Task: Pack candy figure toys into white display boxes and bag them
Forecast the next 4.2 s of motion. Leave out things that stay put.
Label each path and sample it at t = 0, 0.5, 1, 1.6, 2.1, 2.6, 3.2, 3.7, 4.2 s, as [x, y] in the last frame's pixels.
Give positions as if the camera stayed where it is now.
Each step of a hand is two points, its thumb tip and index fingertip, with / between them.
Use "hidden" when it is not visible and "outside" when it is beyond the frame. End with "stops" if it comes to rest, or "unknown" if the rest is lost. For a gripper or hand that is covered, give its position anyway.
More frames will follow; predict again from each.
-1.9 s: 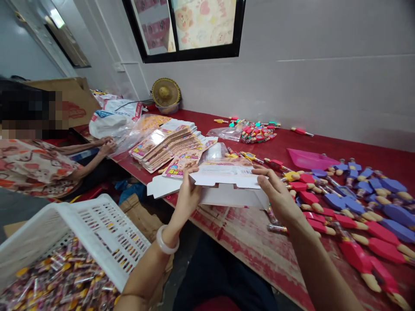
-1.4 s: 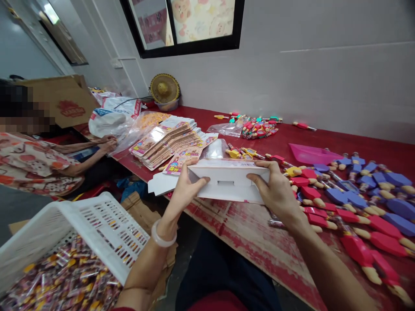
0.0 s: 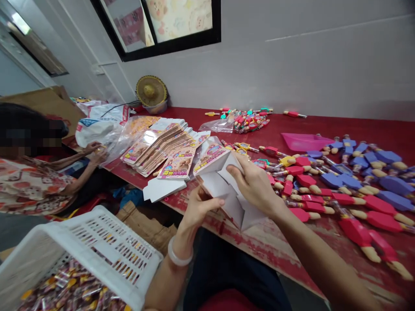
white display box: [228, 186] [218, 172] [223, 139] [233, 140] stops
brown cardboard insert: hidden hidden hidden [161, 185] [181, 177] [222, 201] [231, 195] [239, 177] [233, 183]
left hand: [225, 199]/[220, 188] [201, 168]/[204, 165] [244, 195]/[240, 185] [186, 188]/[185, 183] [171, 179]/[173, 179] [219, 193]/[223, 202] [214, 197]/[207, 187] [222, 185]/[213, 176] [211, 179]/[207, 178]
right hand: [230, 164]/[225, 149] [233, 182]/[242, 149] [274, 180]/[263, 170] [238, 197]/[239, 192] [233, 195]/[235, 189] [228, 186]/[223, 189] [251, 184]/[252, 177] [265, 172]/[262, 177] [251, 172]/[253, 175]

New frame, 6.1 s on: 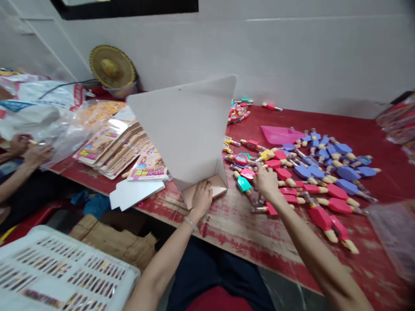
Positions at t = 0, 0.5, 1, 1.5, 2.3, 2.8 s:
white display box: [193, 138] [187, 152] stops
red candy figure toy: hidden hidden [207, 176] [191, 183] [184, 178] [181, 178]
red candy figure toy: hidden hidden [256, 180] [198, 178] [193, 175] [187, 176]

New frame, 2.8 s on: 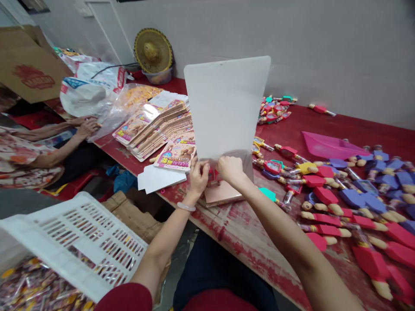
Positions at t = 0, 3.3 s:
red candy figure toy: [215, 173] [224, 178]
left hand: [208, 164]/[209, 162] [212, 177]/[210, 174]
right hand: [220, 163]/[221, 165] [263, 172]/[271, 169]

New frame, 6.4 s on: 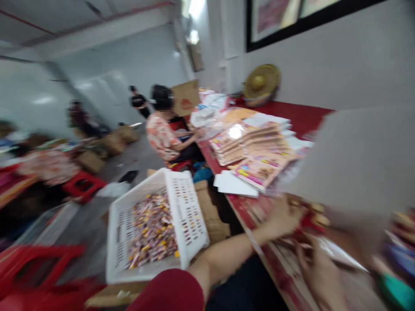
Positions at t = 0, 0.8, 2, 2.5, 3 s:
white display box: [357, 181] [357, 181] hidden [291, 172] [307, 168]
red candy figure toy: [302, 216] [298, 212] hidden [274, 211] hidden
red candy figure toy: [315, 225] [358, 226] [358, 226] [358, 226] hidden
purple candy figure toy: hidden outside [360, 240] [360, 240] [300, 238]
left hand: [301, 208]/[301, 205] [297, 199]/[291, 199] unknown
right hand: [292, 244]/[293, 236] outside [340, 248]/[346, 229] unknown

